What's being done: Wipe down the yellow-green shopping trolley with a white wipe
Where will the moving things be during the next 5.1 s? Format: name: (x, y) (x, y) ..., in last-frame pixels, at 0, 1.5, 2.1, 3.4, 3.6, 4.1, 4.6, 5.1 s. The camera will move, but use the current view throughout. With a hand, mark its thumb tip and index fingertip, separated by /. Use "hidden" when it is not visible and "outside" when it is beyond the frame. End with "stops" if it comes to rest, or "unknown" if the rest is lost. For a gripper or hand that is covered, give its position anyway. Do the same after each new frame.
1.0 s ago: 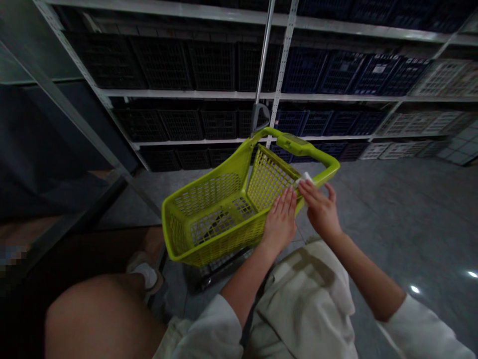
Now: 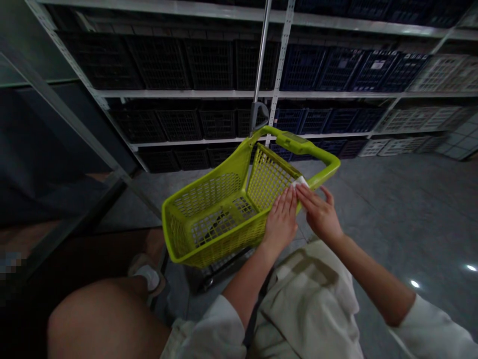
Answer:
white wipe: (300, 183) (315, 172) (322, 167) (326, 161) (300, 181) (303, 179) (315, 171) (299, 182)
right hand: (314, 202)/(295, 189) (330, 193)/(313, 175) (325, 194)/(317, 172) (336, 181)/(324, 164) (317, 198)/(298, 186) (322, 192)/(303, 179) (332, 186)/(313, 174) (309, 201)/(291, 188)

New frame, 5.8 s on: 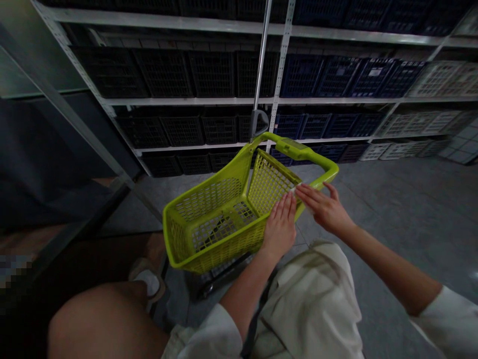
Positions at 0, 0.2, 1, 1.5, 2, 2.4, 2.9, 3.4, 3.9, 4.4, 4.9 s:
white wipe: (297, 189) (327, 166) (322, 172) (334, 165) (328, 168) (328, 167) (319, 179) (317, 176) (312, 180) (310, 185) (304, 191)
right hand: (317, 204)/(295, 190) (336, 186)/(322, 167) (334, 192)/(317, 175) (342, 186)/(328, 167) (334, 189)/(319, 170) (335, 185)/(319, 170) (327, 188)/(312, 175) (325, 194)/(310, 178) (322, 201)/(304, 183) (322, 205)/(303, 188) (316, 211)/(299, 193)

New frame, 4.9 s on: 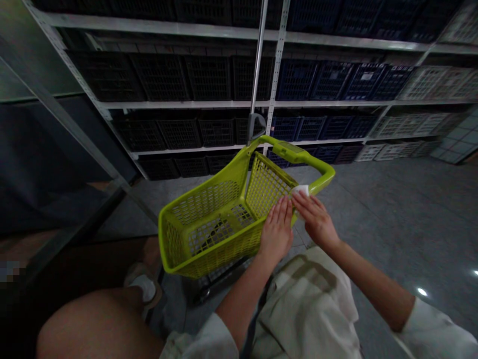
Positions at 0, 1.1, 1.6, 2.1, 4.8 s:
yellow-green shopping trolley: (240, 209) (238, 203) (234, 199) (237, 198) (233, 205)
white wipe: (300, 191) (321, 180) (277, 201) (265, 192) (249, 208)
left hand: (290, 228)/(290, 201) (294, 232)/(283, 201) (217, 213)/(222, 205) (186, 191)/(198, 190) (46, 275)/(9, 242)
right hand: (312, 212)/(295, 194) (329, 187)/(313, 181) (310, 215)/(275, 203) (272, 201)/(250, 183) (248, 228)/(243, 195)

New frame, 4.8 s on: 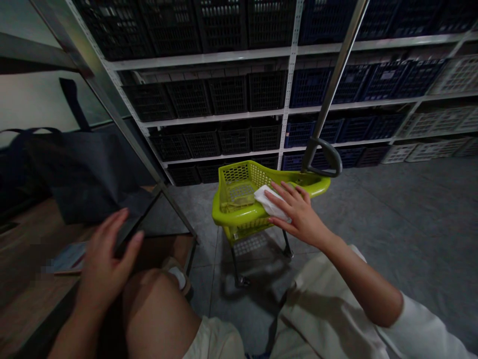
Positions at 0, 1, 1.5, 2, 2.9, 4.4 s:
yellow-green shopping trolley: (258, 199) (254, 195) (249, 196) (248, 196) (246, 199) (250, 199)
white wipe: (270, 202) (256, 208) (244, 215) (262, 203) (259, 204) (275, 197)
left hand: (142, 239)/(130, 215) (239, 221)/(245, 204) (238, 226)/(240, 208) (238, 225)/(240, 208) (237, 225)/(240, 208) (243, 232)/(245, 212)
right hand: (270, 219)/(265, 192) (269, 224)/(254, 203) (253, 233)/(238, 211) (264, 216)/(257, 206) (267, 216)/(254, 199) (286, 215)/(270, 196)

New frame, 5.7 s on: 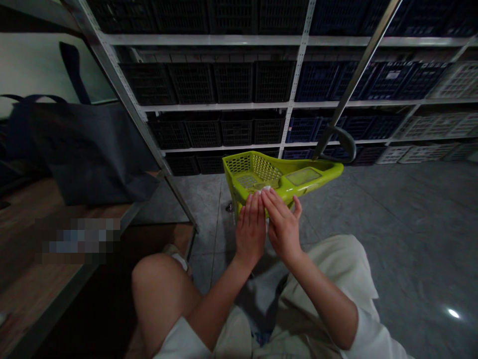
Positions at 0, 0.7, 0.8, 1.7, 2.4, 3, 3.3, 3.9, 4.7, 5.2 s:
white wipe: (267, 190) (293, 181) (295, 180) (297, 181) (269, 193) (298, 180) (270, 192) (298, 182) (288, 187) (296, 183)
left hand: (260, 217)/(261, 197) (267, 219)/(263, 197) (273, 220)/(264, 197) stops
right hand: (273, 215)/(260, 194) (301, 204)/(288, 181) (299, 206)/(289, 180) (301, 203)/(291, 180) (284, 215)/(268, 195) (307, 201)/(296, 179) (283, 215)/(267, 194) (306, 204)/(296, 181) (299, 208)/(285, 185) (303, 209)/(293, 183)

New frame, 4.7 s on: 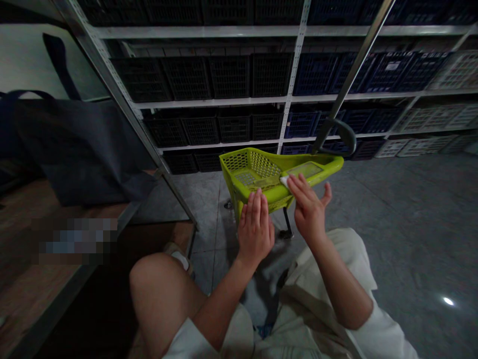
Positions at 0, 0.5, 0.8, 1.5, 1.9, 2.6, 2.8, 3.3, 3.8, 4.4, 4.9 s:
white wipe: (286, 182) (295, 178) (272, 189) (274, 188) (269, 190) (293, 180) (277, 187) (268, 190) (268, 190) (275, 187) (272, 188)
right hand: (298, 203)/(284, 179) (302, 203)/(291, 177) (288, 211)/(274, 189) (285, 213)/(274, 188) (284, 213)/(273, 189) (303, 204)/(293, 179) (287, 212)/(276, 188) (278, 217)/(264, 195) (279, 217)/(263, 196) (291, 208)/(275, 189) (288, 209)/(274, 188)

